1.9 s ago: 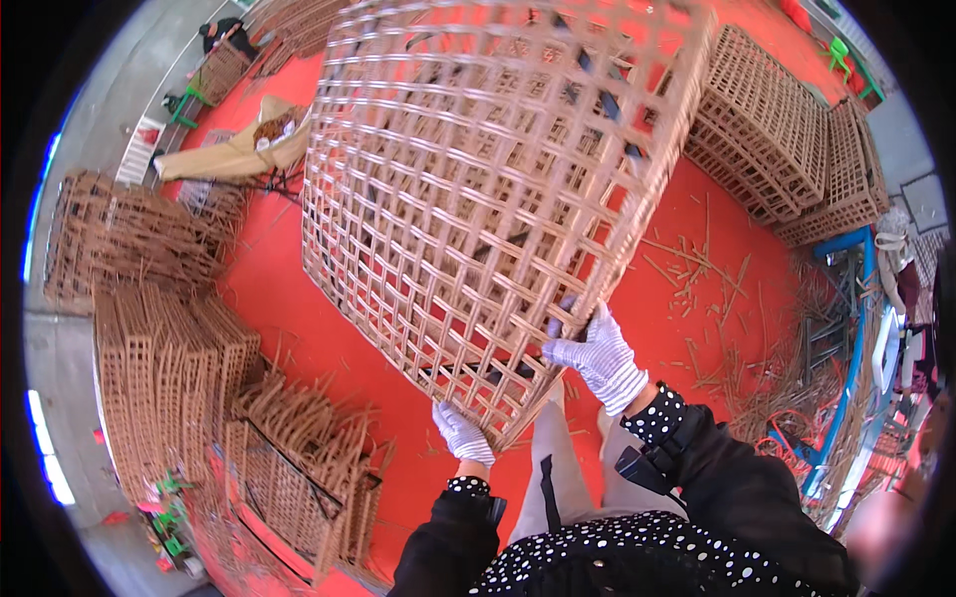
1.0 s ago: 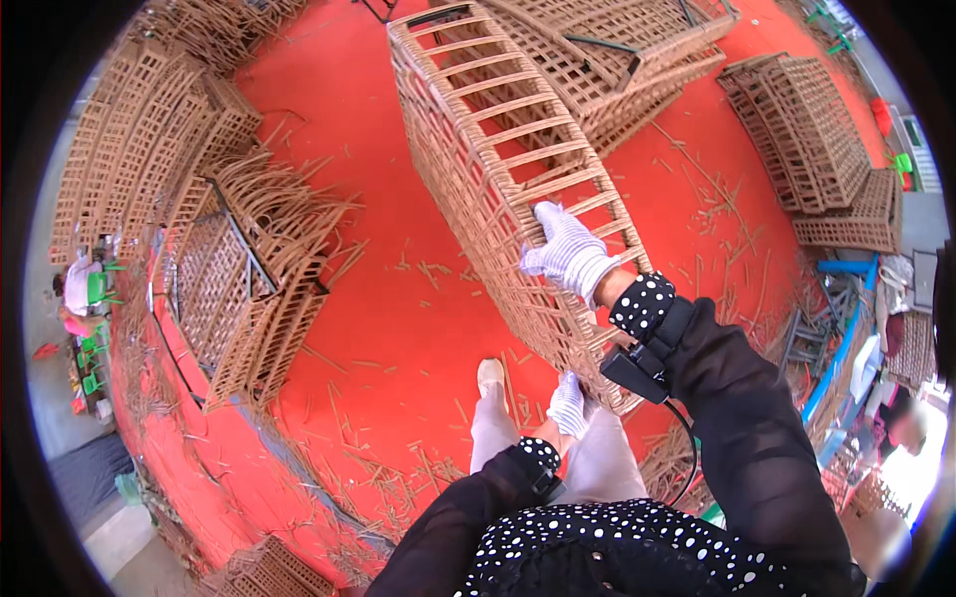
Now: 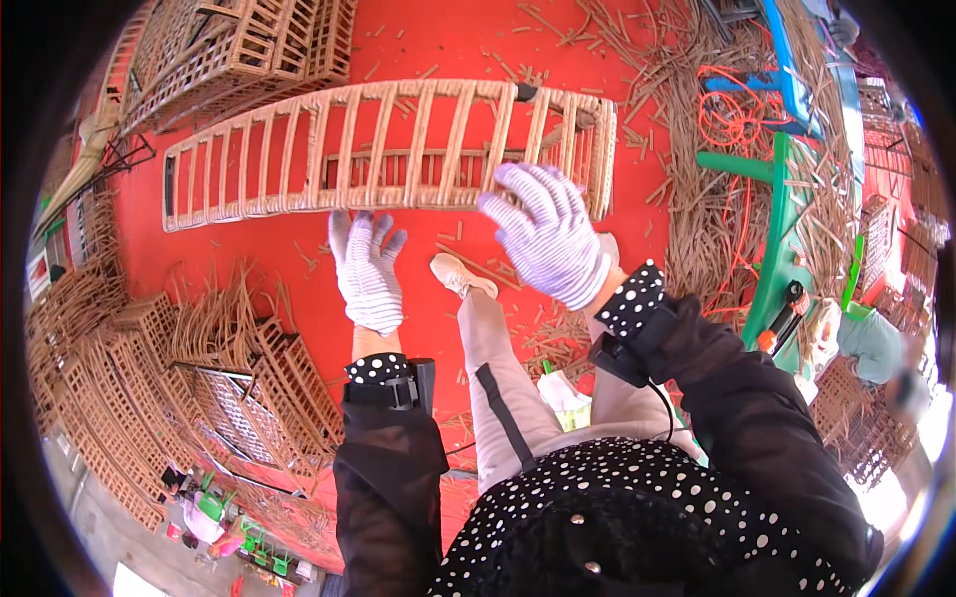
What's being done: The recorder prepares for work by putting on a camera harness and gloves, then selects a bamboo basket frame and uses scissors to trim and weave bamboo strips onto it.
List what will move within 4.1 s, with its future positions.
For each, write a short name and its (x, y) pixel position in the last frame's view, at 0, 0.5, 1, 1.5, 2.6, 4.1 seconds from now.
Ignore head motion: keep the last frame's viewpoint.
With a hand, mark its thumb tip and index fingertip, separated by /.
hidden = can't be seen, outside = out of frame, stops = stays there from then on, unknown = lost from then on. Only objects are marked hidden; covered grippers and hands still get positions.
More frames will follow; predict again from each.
finished woven basket: (388, 152) (313, 173) (146, 293) (112, 87) (172, 36) (199, 17)
unfinished basket frame with loose strips: (239, 403) (239, 403) (239, 403) (239, 403) (239, 403) (189, 450)
left hand: (364, 224)/(344, 208) (409, 305)/(408, 289) (454, 286)/(513, 281) (162, 250)/(184, 220) (151, 200)/(161, 212) (116, 560)/(115, 539)
right hand: (506, 233)/(491, 205) (471, 221)/(473, 193) (144, 260)/(156, 206) unknown

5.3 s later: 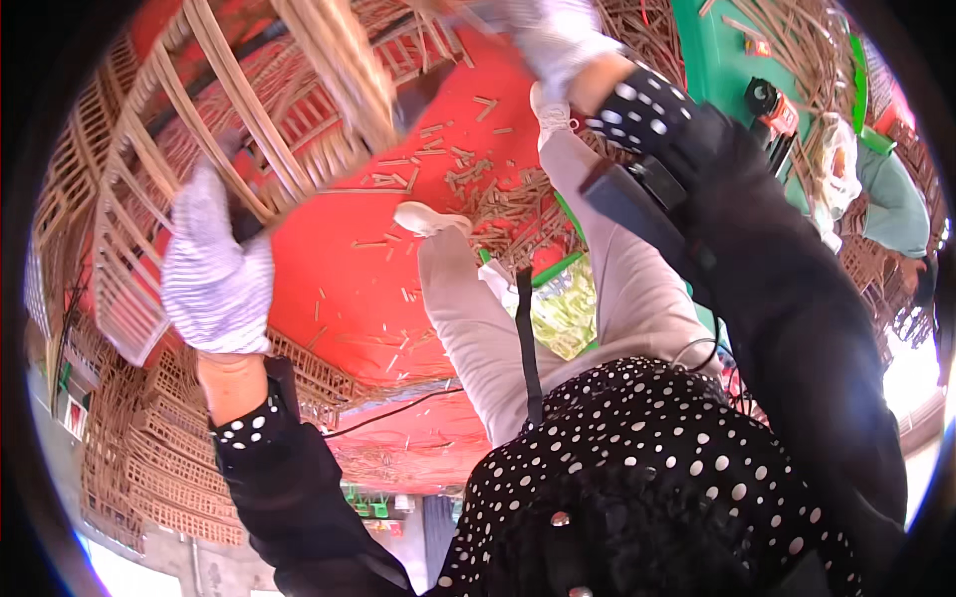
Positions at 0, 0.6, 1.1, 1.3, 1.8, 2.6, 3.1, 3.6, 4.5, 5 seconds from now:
unfinished basket frame with loose strips: (239, 119) (274, 71) (308, 32) (323, 19) (265, 77) (333, 117) (358, 168) (341, 158) (334, 210) (318, 201)
green stool with cushion: (550, 298) (537, 308) (528, 284) (503, 254) hidden hidden hidden hidden hidden hidden
right hand: outside/(485, 12) (528, 273)/(531, 266) (519, 265)/(519, 255) (496, 221)/(497, 210) (511, 89)/(474, 101) (443, 368)/(439, 370) (526, 351)/(507, 354) (549, 351)/(529, 347) (634, 254)/(616, 222) (495, 266)/(482, 230)

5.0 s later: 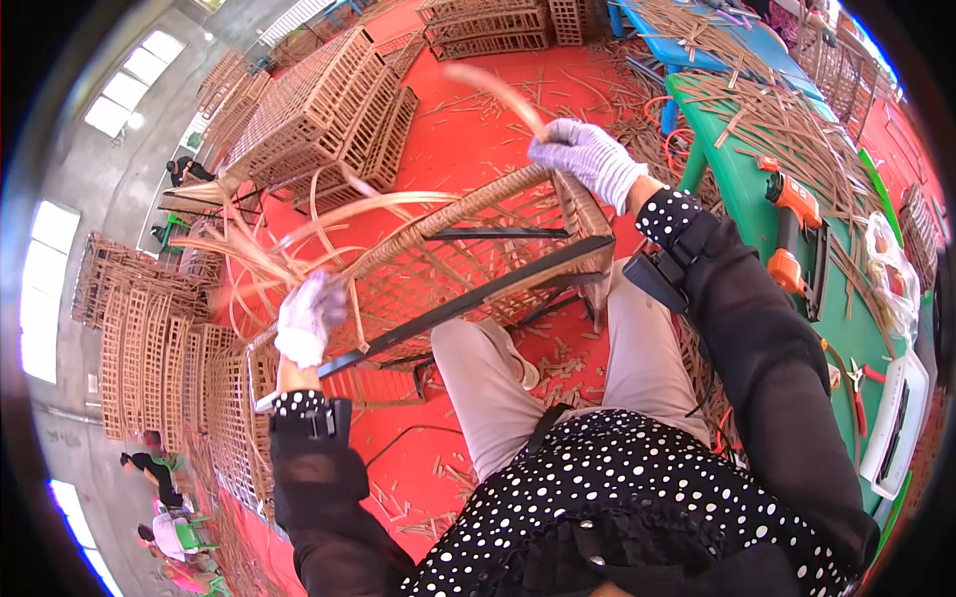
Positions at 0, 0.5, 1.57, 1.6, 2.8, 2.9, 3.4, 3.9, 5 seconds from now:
unfinished basket frame with loose strips: (441, 284) (439, 293) (567, 261) (569, 261) (471, 256) (467, 258) (467, 256) (516, 235) (469, 264)
red-handled shears: (857, 388) (857, 388) (857, 388) (856, 376) (668, 211) (672, 210) (629, 284) (643, 262) hidden
pointed metal weaving tool: (809, 363) (809, 363) (809, 363) (809, 363) (809, 363) (809, 363) (809, 363) (809, 363) (826, 311)
left hand: (316, 269)/(327, 272) (469, 238)/(480, 242) (577, 188)/(576, 195) (577, 190)/(577, 195) (611, 222)/(608, 213) (611, 224)/(604, 218) (594, 199)/(594, 200) (581, 200)/(584, 202) (576, 201)/(576, 207)
right hand: (532, 154)/(534, 150) (622, 325)/(604, 309) (854, 383)/(864, 352) (857, 397)/(870, 363) (627, 235)/(634, 228) (634, 239)/(640, 232) (603, 308)/(612, 281) (612, 288)/(606, 287) (834, 336)/(835, 318)

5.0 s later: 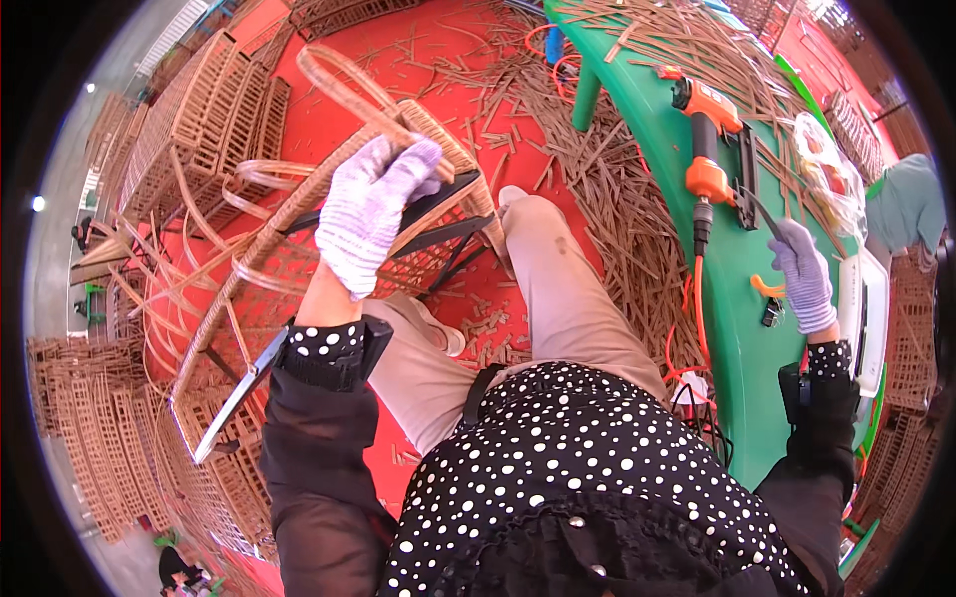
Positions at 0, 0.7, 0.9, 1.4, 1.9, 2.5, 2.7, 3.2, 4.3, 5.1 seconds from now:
unfinished basket frame with loose strips: (321, 261) (298, 286) (299, 285) (301, 272) (317, 265) (357, 249) (357, 247) (355, 243) (353, 252) (342, 251)
pointed metal weaving tool: (768, 221) (514, 166) (483, 165) (491, 188) (553, 136) (485, 237) (477, 241) (486, 204) (553, 236) (536, 203)
left hand: (428, 150)/(433, 157) (436, 150)/(441, 161) (439, 149)/(444, 157) (468, 170)/(465, 175) (464, 182)/(459, 173) (443, 175)/(441, 162) (439, 177)/(437, 165) (436, 176)/(432, 179) (444, 158)/(426, 143) (449, 160)/(429, 144)
right hand: (779, 245)/(778, 226) (595, 156)/(531, 139) (533, 148)/(542, 137) (550, 197)/(521, 167) (597, 136)/(572, 129) (507, 255)/(500, 268) (497, 264)/(492, 284) (495, 223)/(489, 239) (593, 281)/(570, 230) (587, 248)/(560, 218)

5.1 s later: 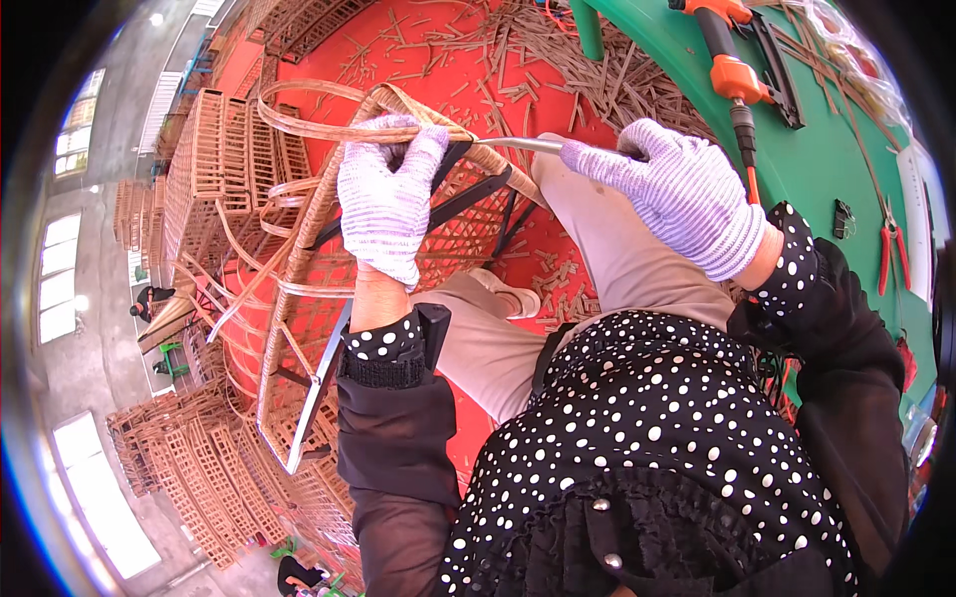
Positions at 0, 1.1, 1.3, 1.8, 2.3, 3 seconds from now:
unfinished basket frame with loose strips: (358, 254) (357, 259) (358, 256) (368, 254) (370, 256) (385, 243)
left hand: (437, 131)/(413, 122) (444, 132)/(439, 128) (456, 140)/(443, 129) (460, 150)/(374, 115) (449, 155)/(446, 124) (455, 158)/(453, 165)
right hand: (615, 180)/(575, 154) (587, 159)/(550, 138) (592, 155)/(550, 135) (602, 169)/(558, 146) (590, 170)/(555, 149) (586, 170)/(562, 148)

